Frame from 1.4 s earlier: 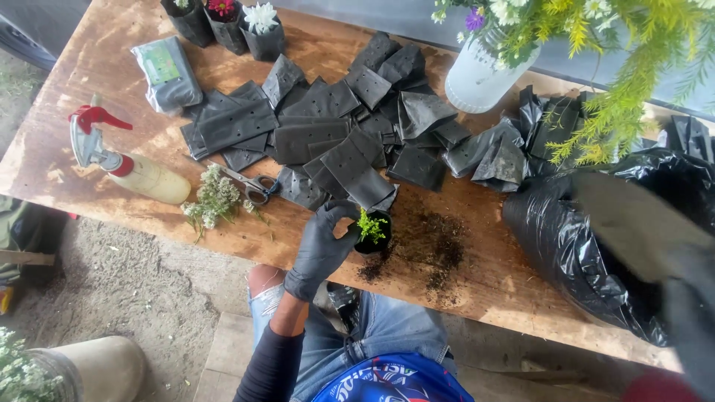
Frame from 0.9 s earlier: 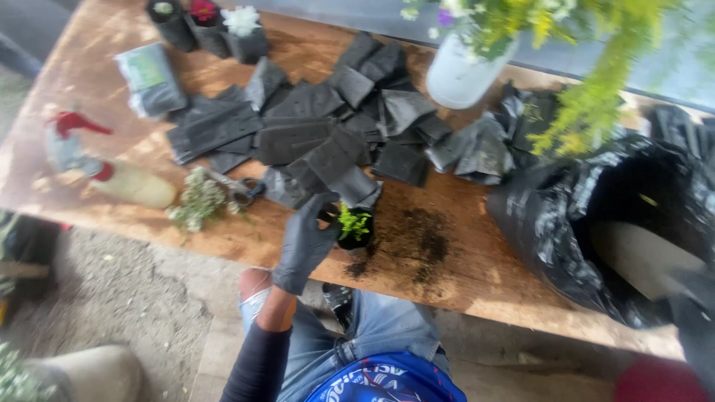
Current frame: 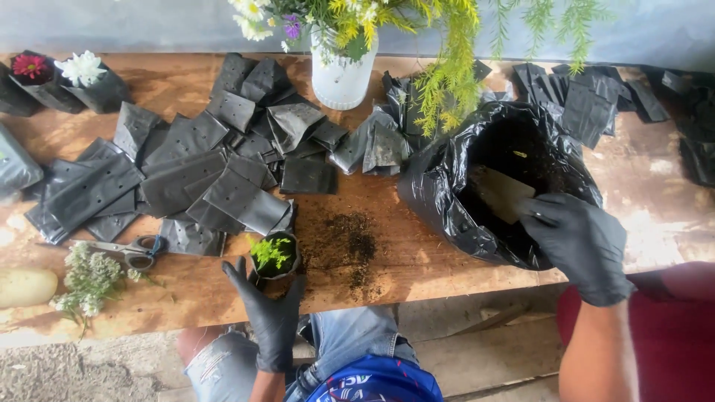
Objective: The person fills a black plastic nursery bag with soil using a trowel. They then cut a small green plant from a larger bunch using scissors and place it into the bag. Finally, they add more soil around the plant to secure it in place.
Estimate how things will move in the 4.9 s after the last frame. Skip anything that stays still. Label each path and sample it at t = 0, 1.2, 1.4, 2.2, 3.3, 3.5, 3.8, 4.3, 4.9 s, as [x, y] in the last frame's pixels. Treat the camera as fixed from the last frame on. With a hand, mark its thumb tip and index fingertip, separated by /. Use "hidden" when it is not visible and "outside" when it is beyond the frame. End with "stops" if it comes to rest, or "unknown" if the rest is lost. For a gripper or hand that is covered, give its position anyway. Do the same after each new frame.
metal garden trowel with black handle: [514, 201] [340, 219] [341, 222] [327, 222] [299, 227] [299, 225] [305, 228] [438, 174] [513, 207]
black nursery bag with green plant: [274, 259] [274, 243] [272, 242] [273, 249] [266, 249] [267, 248] [271, 248] [279, 248] [279, 248]
left hand: [299, 282]/[223, 263] [290, 248]/[265, 234] [289, 245]/[260, 235] [287, 254]/[288, 244] [269, 254]/[258, 229] [266, 260]/[255, 240] [258, 261]/[258, 256] [265, 252]/[266, 242] [255, 260]/[256, 252]
right hand: [520, 216]/[511, 211] [365, 229]/[359, 213] [367, 235]/[360, 218] [351, 228]/[342, 216] [338, 223]/[336, 230] [336, 220]/[336, 228] [345, 224]/[348, 234] [464, 198]/[459, 173] [526, 213]/[520, 222]

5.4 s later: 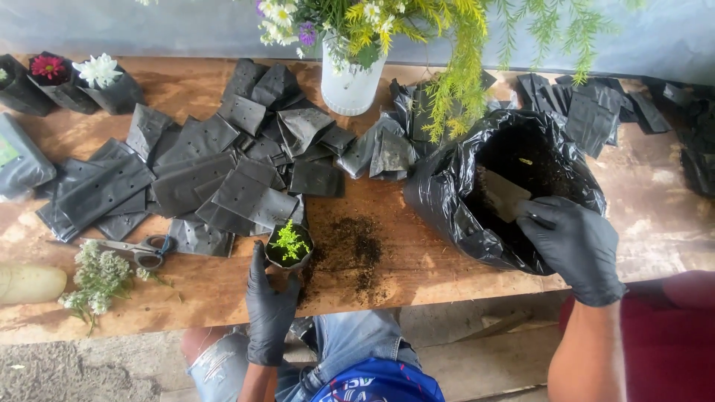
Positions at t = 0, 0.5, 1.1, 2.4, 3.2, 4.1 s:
metal garden trowel with black handle: [508, 198] [519, 214] [377, 255] [347, 246] [339, 247] [338, 236]
black nursery bag with green plant: [288, 248] [305, 252] [292, 242] stops
left hand: [290, 276]/[259, 244] [309, 279]/[256, 238] [313, 252]/[253, 221] [299, 272]/[289, 250] [298, 268]/[284, 244] [301, 268]/[289, 259]
right hand: [521, 215]/[515, 212] [541, 244]/[537, 224] [403, 267]/[396, 253] [366, 251]/[360, 241] [363, 247]/[367, 244] [358, 236]/[378, 241]

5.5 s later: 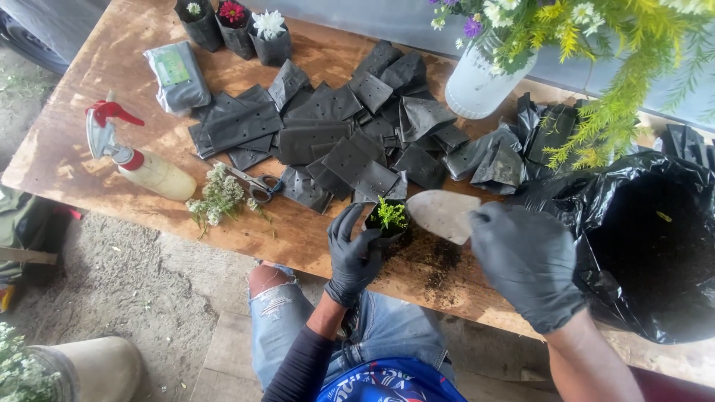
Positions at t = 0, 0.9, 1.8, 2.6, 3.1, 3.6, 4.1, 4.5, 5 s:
metal garden trowel with black handle: [452, 217] [460, 242] [707, 282] [631, 252] [647, 259] [483, 231] [464, 219] [465, 214] [465, 206]
black nursery bag with green plant: [389, 223] [388, 220] [394, 221] [401, 220] stops
small green leaf sprig: hidden hidden hidden hidden [630, 208] [456, 200] [434, 197] hidden hidden
left hand: [376, 239]/[378, 236] [408, 241]/[353, 201] [416, 237]/[372, 188] [421, 241]/[387, 185] [417, 239]/[380, 188] [410, 243]/[383, 186] [424, 180]/[449, 167] [439, 189]/[449, 187] [398, 189]/[404, 181]
right hand: [478, 228]/[481, 230] [473, 264]/[479, 249] outside [643, 271]/[640, 266] [675, 298]/[674, 278] [511, 249]/[507, 231] [494, 237]/[487, 221] [496, 227]/[488, 215] [496, 216]/[491, 208]

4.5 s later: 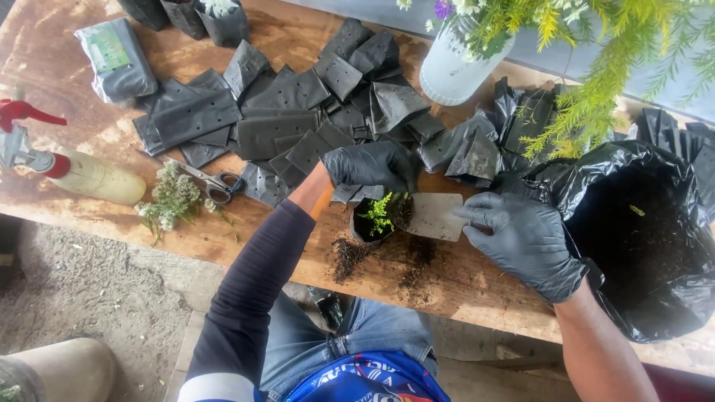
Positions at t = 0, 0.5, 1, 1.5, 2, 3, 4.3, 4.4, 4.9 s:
metal garden trowel with black handle: [438, 216] [437, 207] [442, 213] [435, 205] [431, 207] [429, 215] [425, 212] [420, 207] [663, 221]
left hand: [410, 189]/[421, 187] [367, 190]/[373, 181] [383, 194]/[371, 196] [388, 196]/[378, 192] [384, 199]/[385, 196] [372, 206]/[380, 194] [369, 213]/[376, 196] [372, 206]/[376, 195] [363, 202]/[370, 187]
right hand: [470, 230]/[461, 216] [469, 218]/[465, 209] [469, 215]/[463, 204] [463, 211]/[466, 211] [453, 218]/[464, 217] [448, 227]/[463, 220] [460, 223]/[462, 222] [459, 220]/[459, 222] [669, 260]/[657, 242]

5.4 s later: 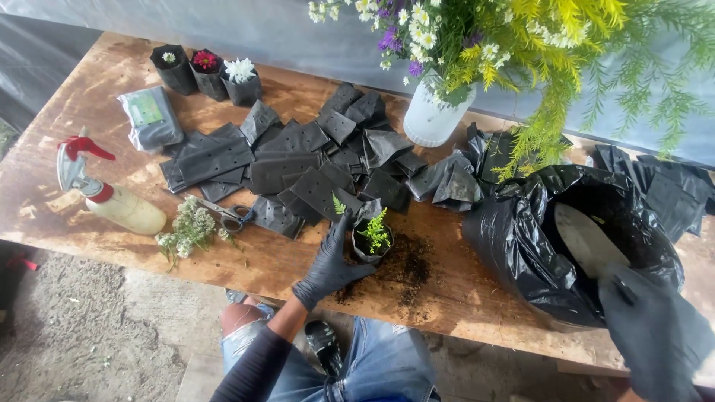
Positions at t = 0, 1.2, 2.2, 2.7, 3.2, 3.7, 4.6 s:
metal garden trowel with black handle: [594, 248] [580, 285] stops
small green leaf sprig: [338, 205] hidden [312, 296] [365, 285] [418, 243] [393, 227] hidden
left hand: [373, 268]/[349, 211] [352, 217]/[357, 211] [317, 289]/[323, 277] [359, 283]/[360, 278] [343, 254]/[341, 236] [347, 256]/[345, 238] [348, 258]/[347, 242]
right hand: [607, 279]/[600, 290] [362, 261]/[393, 224] [365, 260]/[395, 224] [361, 291]/[362, 278] [417, 247]/[416, 243] [398, 227]/[396, 223] [385, 232]/[391, 240]

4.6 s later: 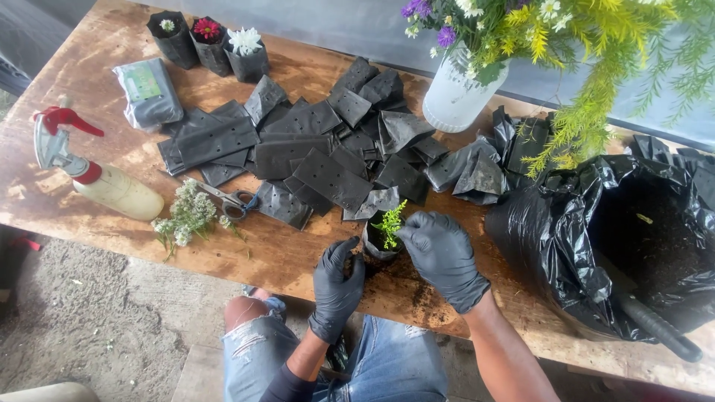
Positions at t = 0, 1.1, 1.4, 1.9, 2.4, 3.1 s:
left hand: [357, 257]/[356, 240] [357, 258]/[356, 239] [362, 259]/[355, 233] [380, 261]/[346, 222] [372, 260]/[353, 217] [374, 263]/[362, 215]
right hand: [400, 230]/[406, 239] [397, 229]/[392, 231] [428, 233]/[412, 220] [406, 256]/[403, 219] [386, 257]/[410, 213] [376, 256]/[394, 216]

